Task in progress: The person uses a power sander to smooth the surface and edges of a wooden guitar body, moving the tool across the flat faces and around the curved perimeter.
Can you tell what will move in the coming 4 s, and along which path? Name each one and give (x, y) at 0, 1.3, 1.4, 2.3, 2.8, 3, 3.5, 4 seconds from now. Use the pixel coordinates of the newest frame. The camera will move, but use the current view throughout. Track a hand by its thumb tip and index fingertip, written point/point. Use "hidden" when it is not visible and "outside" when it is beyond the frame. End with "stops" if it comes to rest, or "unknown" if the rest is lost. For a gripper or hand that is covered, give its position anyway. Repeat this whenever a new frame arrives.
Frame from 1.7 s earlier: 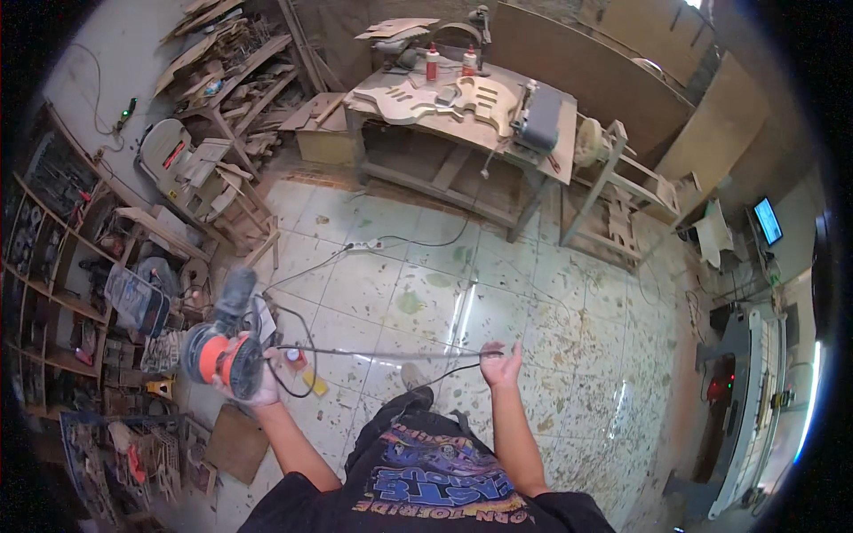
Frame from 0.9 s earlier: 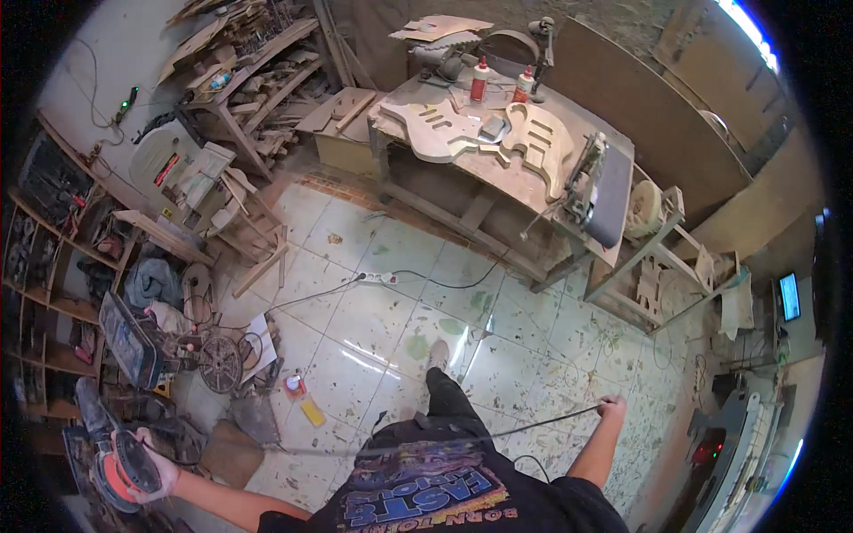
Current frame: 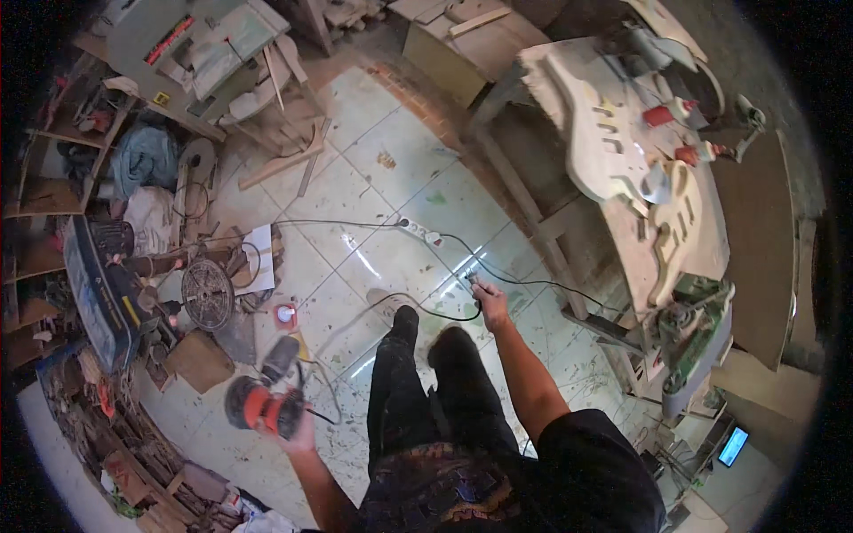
orange and black orbital sander: (264, 408) (322, 380) (320, 384) (338, 261) (511, 178) (587, 194) (608, 176) (605, 134)
left hand: (253, 424)/(268, 399) (321, 381)/(333, 374) (322, 385)/(333, 379) (329, 257)/(365, 272) (502, 182)/(506, 210) (526, 163)/(510, 184) (517, 98)/(501, 104) (553, 108)/(557, 100)
right hand: (472, 287)/(471, 282) (434, 241)/(434, 239) (427, 244)/(427, 243) (350, 324)/(331, 289) (496, 220)/(533, 193) (572, 212)/(610, 208) (599, 186)/(628, 187) (596, 138)/(626, 137)

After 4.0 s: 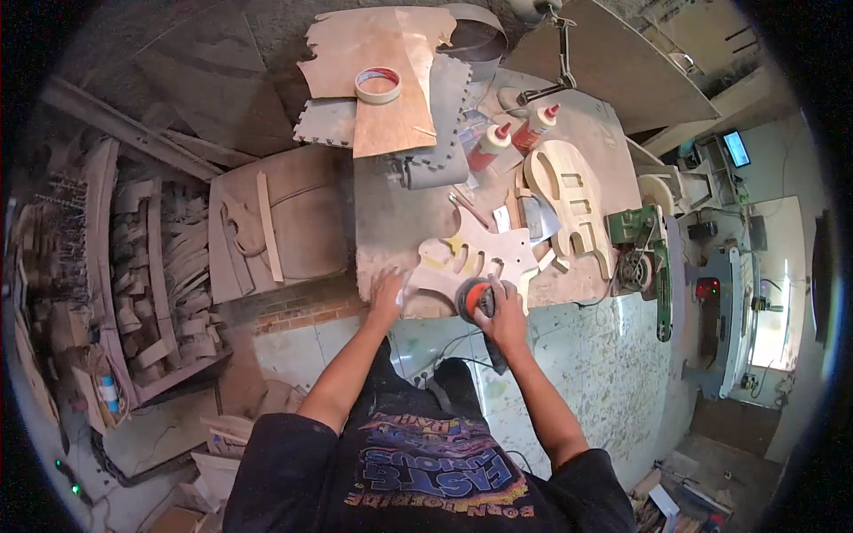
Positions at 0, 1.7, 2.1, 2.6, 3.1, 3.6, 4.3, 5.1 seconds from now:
orange and black orbital sander: (478, 301) (462, 240) (464, 238) (466, 237) (469, 229) (459, 241) (447, 255) (435, 260)
right hand: (477, 314)/(491, 278) (463, 246)/(475, 206) (468, 247)/(477, 208) (469, 246)/(479, 206) (466, 243)/(476, 204) (464, 247)/(471, 206) (448, 269)/(456, 232) (439, 275)/(443, 236)

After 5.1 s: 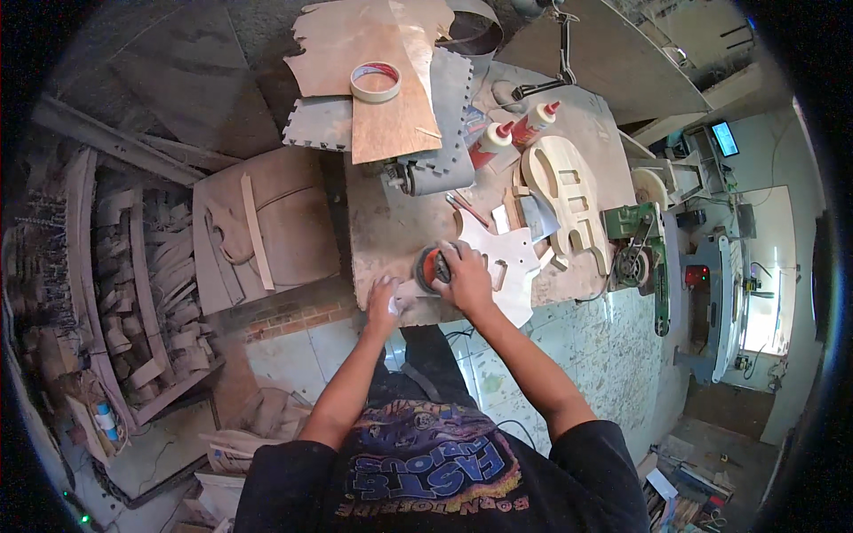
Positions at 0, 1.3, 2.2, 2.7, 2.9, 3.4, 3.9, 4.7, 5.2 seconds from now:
orange and black orbital sander: (433, 268) (446, 285) (476, 255) (477, 240) (471, 243) (469, 239) (458, 256) (442, 268) (474, 285)
left hand: (410, 300)/(400, 281) (382, 288)/(379, 283) (424, 303)/(408, 276) (427, 301)/(410, 274) (427, 301)/(411, 273) (429, 301)/(413, 274) (428, 301)/(413, 274) (394, 302)/(386, 285) (394, 302)/(386, 285)
right hand: (439, 283)/(442, 243) (449, 296)/(463, 262) (473, 267)/(492, 232) (473, 253)/(490, 216) (471, 251)/(486, 213) (467, 249)/(481, 211) (461, 269)/(470, 229) (440, 284)/(448, 247) (472, 297)/(489, 263)

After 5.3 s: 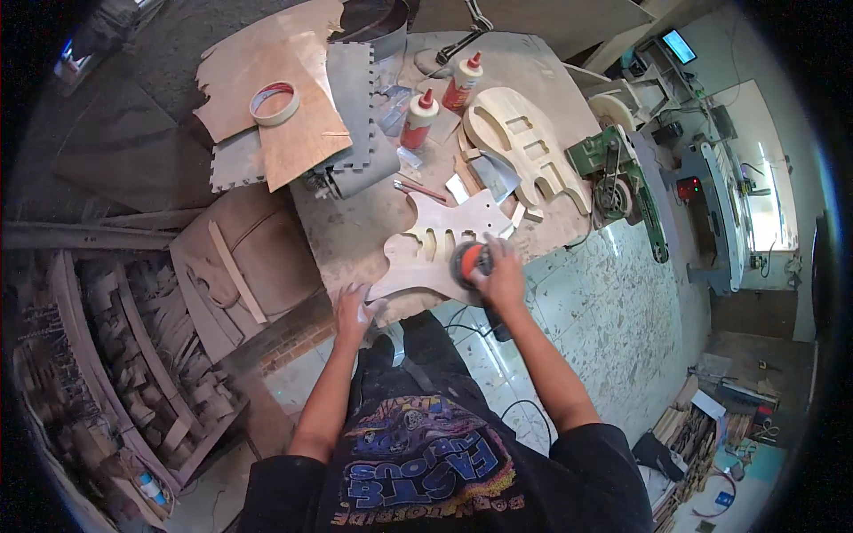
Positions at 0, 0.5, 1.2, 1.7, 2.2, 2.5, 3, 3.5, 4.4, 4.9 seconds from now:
orange and black orbital sander: (473, 263) (471, 244) (451, 229) (449, 231) (448, 235) (448, 238) (446, 236) (442, 235) (469, 211) (491, 256)
left hand: (382, 302)/(369, 284) (401, 291)/(385, 267) (404, 290)/(385, 266) (402, 289)/(384, 265) (404, 288)/(385, 264) (404, 288)/(385, 264) (405, 288)/(387, 264) (404, 288)/(387, 265) (407, 286)/(393, 264) (437, 263)/(429, 251)
right hand: (470, 275)/(482, 237) (473, 256)/(483, 217) (456, 242)/(459, 199) (455, 244)/(456, 202) (453, 247)/(454, 205) (454, 248)/(454, 205) (452, 249)/(452, 207) (449, 251)/(447, 207) (476, 221)/(483, 182) (498, 269)/(512, 231)

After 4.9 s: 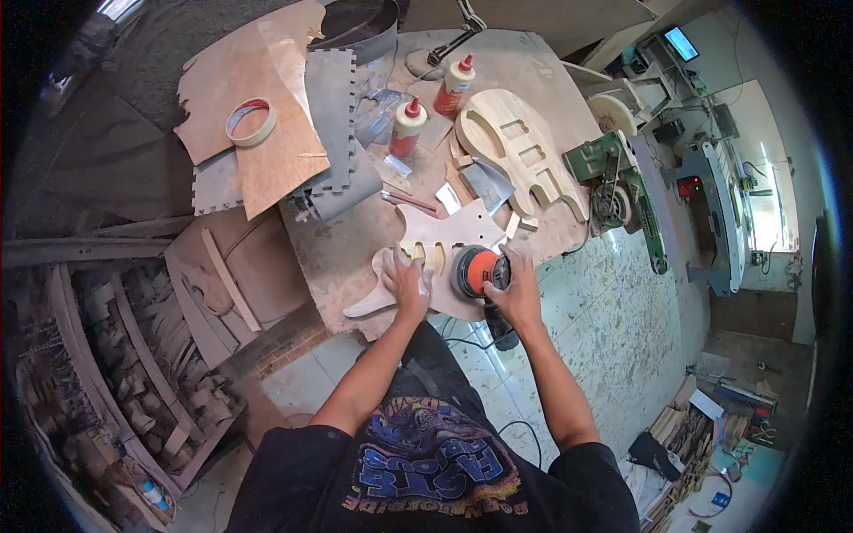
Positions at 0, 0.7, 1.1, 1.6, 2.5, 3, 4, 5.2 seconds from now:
orange and black orbital sander: (482, 272) (478, 272) (471, 271) (466, 274) (411, 254) (411, 264) (414, 274) (481, 268)
left hand: (429, 275)/(421, 262) (424, 273)/(411, 262) (419, 274)/(407, 264) (420, 273)/(408, 264) (382, 284)/(378, 268) (384, 282)/(384, 267) (357, 290)/(368, 279) (426, 304)/(399, 261)
right hand: (489, 286)/(505, 247) (485, 287)/(500, 249) (479, 288)/(492, 250) (475, 290)/(486, 252) (421, 271)/(415, 229) (420, 279)/(414, 238) (422, 291)/(412, 252) (483, 279)/(493, 241)

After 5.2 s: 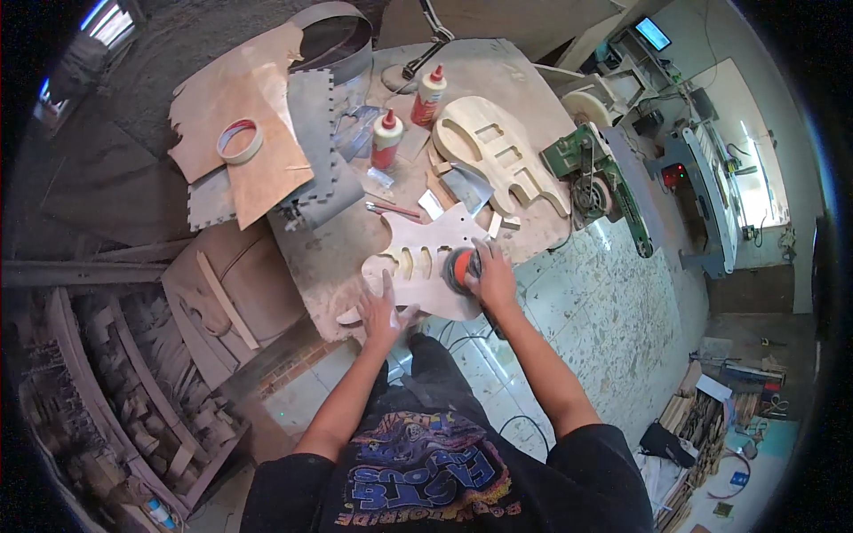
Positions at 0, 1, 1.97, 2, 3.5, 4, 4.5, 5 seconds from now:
orange and black orbital sander: (465, 268) (456, 218) (418, 238) (414, 233) (397, 255) (394, 253) (397, 252) (398, 246)
left hand: (416, 308)/(386, 269) (431, 308)/(386, 258) (432, 303)/(374, 277) (433, 302)/(374, 276) (432, 302)/(367, 279) (426, 301)/(362, 285) stops
right hand: (468, 279)/(474, 241) (458, 232)/(456, 194) (431, 252)/(411, 214) (425, 247)/(407, 209) (408, 259)/(382, 227) (408, 265)/(382, 233) (405, 259)/(380, 228) (409, 252)/(385, 221)

